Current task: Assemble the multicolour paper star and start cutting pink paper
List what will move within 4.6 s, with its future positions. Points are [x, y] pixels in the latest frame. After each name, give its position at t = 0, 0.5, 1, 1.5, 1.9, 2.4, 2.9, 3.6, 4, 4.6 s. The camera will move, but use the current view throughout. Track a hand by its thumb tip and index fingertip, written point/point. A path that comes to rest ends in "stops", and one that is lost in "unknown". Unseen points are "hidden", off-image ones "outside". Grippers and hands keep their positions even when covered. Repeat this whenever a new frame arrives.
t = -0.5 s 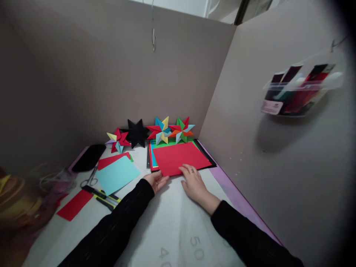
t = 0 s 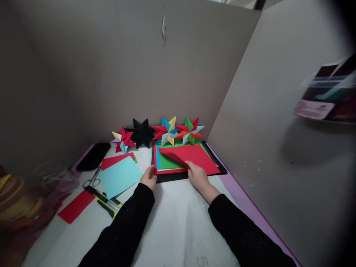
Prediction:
left hand: [157, 178]/[155, 166] [158, 177]/[152, 164] [157, 177]/[151, 165] [157, 175]/[151, 160] [156, 175]/[150, 163] [164, 173]/[160, 164] [172, 166]/[166, 163] unknown
right hand: [190, 169]/[184, 161] [187, 171]/[181, 164] [188, 169]/[183, 163] [178, 171]/[175, 166] [179, 166]/[178, 164] [175, 166]/[175, 166] [175, 165]/[178, 166] [176, 164]/[178, 166] [177, 164]/[179, 167] [179, 162]/[181, 168]

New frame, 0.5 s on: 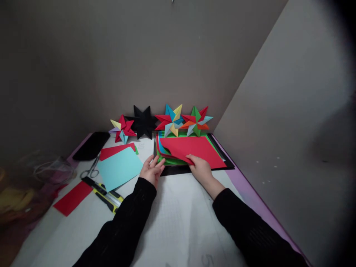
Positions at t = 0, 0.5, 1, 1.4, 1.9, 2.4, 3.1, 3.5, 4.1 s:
left hand: [160, 170]/[153, 156] [159, 170]/[152, 157] [159, 169]/[152, 152] [158, 168]/[151, 155] [166, 166]/[162, 156] [174, 159]/[168, 155] unknown
right hand: [191, 165]/[185, 156] [192, 162]/[187, 156] [181, 165]/[178, 158] [183, 159]/[181, 157] [178, 159]/[179, 159] [178, 158]/[181, 159] [179, 157]/[182, 159] [180, 157]/[182, 160] [183, 155]/[184, 161]

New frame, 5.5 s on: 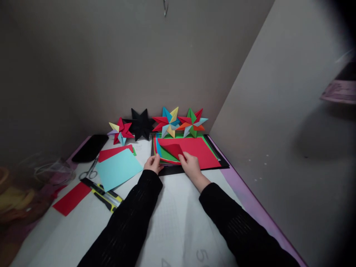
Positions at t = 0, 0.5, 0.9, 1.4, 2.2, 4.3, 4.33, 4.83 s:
green paper sheets: hidden hidden hidden [159, 161] [167, 161] outside outside outside
pink paper sheet: hidden hidden hidden hidden [166, 153] [114, 255] [112, 258] [165, 234]
left hand: [161, 156]/[159, 158] [165, 162]/[159, 158] [164, 158]/[159, 159] [168, 159]/[162, 160] [165, 156]/[160, 159] unknown
right hand: [180, 156]/[179, 155] [172, 160]/[171, 155] [170, 160]/[169, 156] [176, 155]/[176, 157] [176, 157]/[174, 155] [158, 185]/[153, 169] [155, 190]/[149, 172] [145, 209]/[140, 195]

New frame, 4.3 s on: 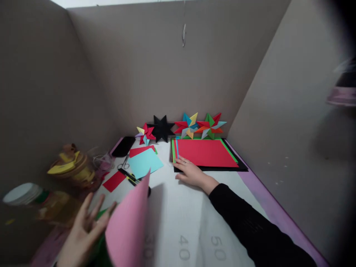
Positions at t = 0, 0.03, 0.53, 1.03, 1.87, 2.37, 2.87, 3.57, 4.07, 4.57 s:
green paper sheets: [122, 230] [120, 233] [137, 238] [135, 218] [179, 162] [182, 153] [200, 154] stops
pink paper sheet: [145, 220] [144, 222] [181, 217] [182, 177] hidden hidden [230, 212] [182, 223] [162, 225] [162, 225]
yellow and black utility knife: [132, 179] [132, 179] [132, 179] [132, 179] [132, 179] [132, 179] [132, 179] [125, 191] [112, 194] [187, 206]
right hand: [176, 178]/[172, 165] [174, 181]/[169, 167] [168, 191]/[162, 182] [194, 189]/[190, 182] unknown

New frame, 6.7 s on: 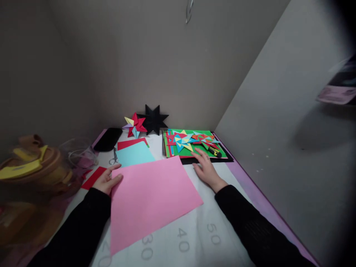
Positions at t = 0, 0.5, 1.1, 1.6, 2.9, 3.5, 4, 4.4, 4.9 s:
yellow and black utility knife: [212, 150] [212, 150] [212, 150] [212, 150] [212, 150] [205, 143] [216, 148] stops
blue, yellow and red paper star: [181, 140] [181, 140] [183, 128] [175, 120] [172, 122] stops
green, orange and red paper star: [204, 139] [204, 139] [204, 139] [204, 139] [197, 121] [185, 125] [184, 124] [197, 121] [197, 121]
right hand: [195, 163]/[190, 153] [189, 160]/[188, 153] [196, 129]/[191, 128] [183, 103]/[183, 102] [207, 120]/[207, 119] [205, 142]/[206, 139] [181, 137]/[184, 135] [185, 131]/[188, 129] [173, 136]/[174, 133]

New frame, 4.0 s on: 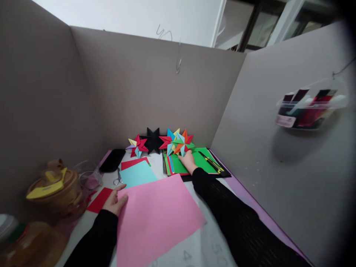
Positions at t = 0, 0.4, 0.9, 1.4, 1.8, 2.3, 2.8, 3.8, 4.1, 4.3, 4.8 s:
pink paper sheet: [158, 217] [160, 216] [160, 218] [160, 218] [155, 219] [166, 220] [155, 205] [154, 215] [164, 215] [170, 200] [172, 195]
green, orange and red paper star: [183, 143] [193, 139] stops
left hand: [130, 191]/[127, 186] [129, 192]/[127, 186] [129, 192]/[127, 186] [129, 192]/[127, 185] [127, 192]/[123, 178] [131, 199]/[124, 185] [132, 197]/[134, 191] [137, 204]/[139, 200] [145, 217]/[144, 211] [135, 201]/[143, 192] [150, 208]/[142, 218]
right hand: [181, 155]/[184, 153] [184, 149]/[187, 147] [173, 154]/[175, 152] [174, 151]/[175, 149] [185, 188]/[188, 178] [188, 187]/[191, 176] [185, 200]/[183, 181] [181, 208]/[177, 213] [184, 196]/[183, 197] [187, 190]/[190, 195] [190, 187]/[194, 191]

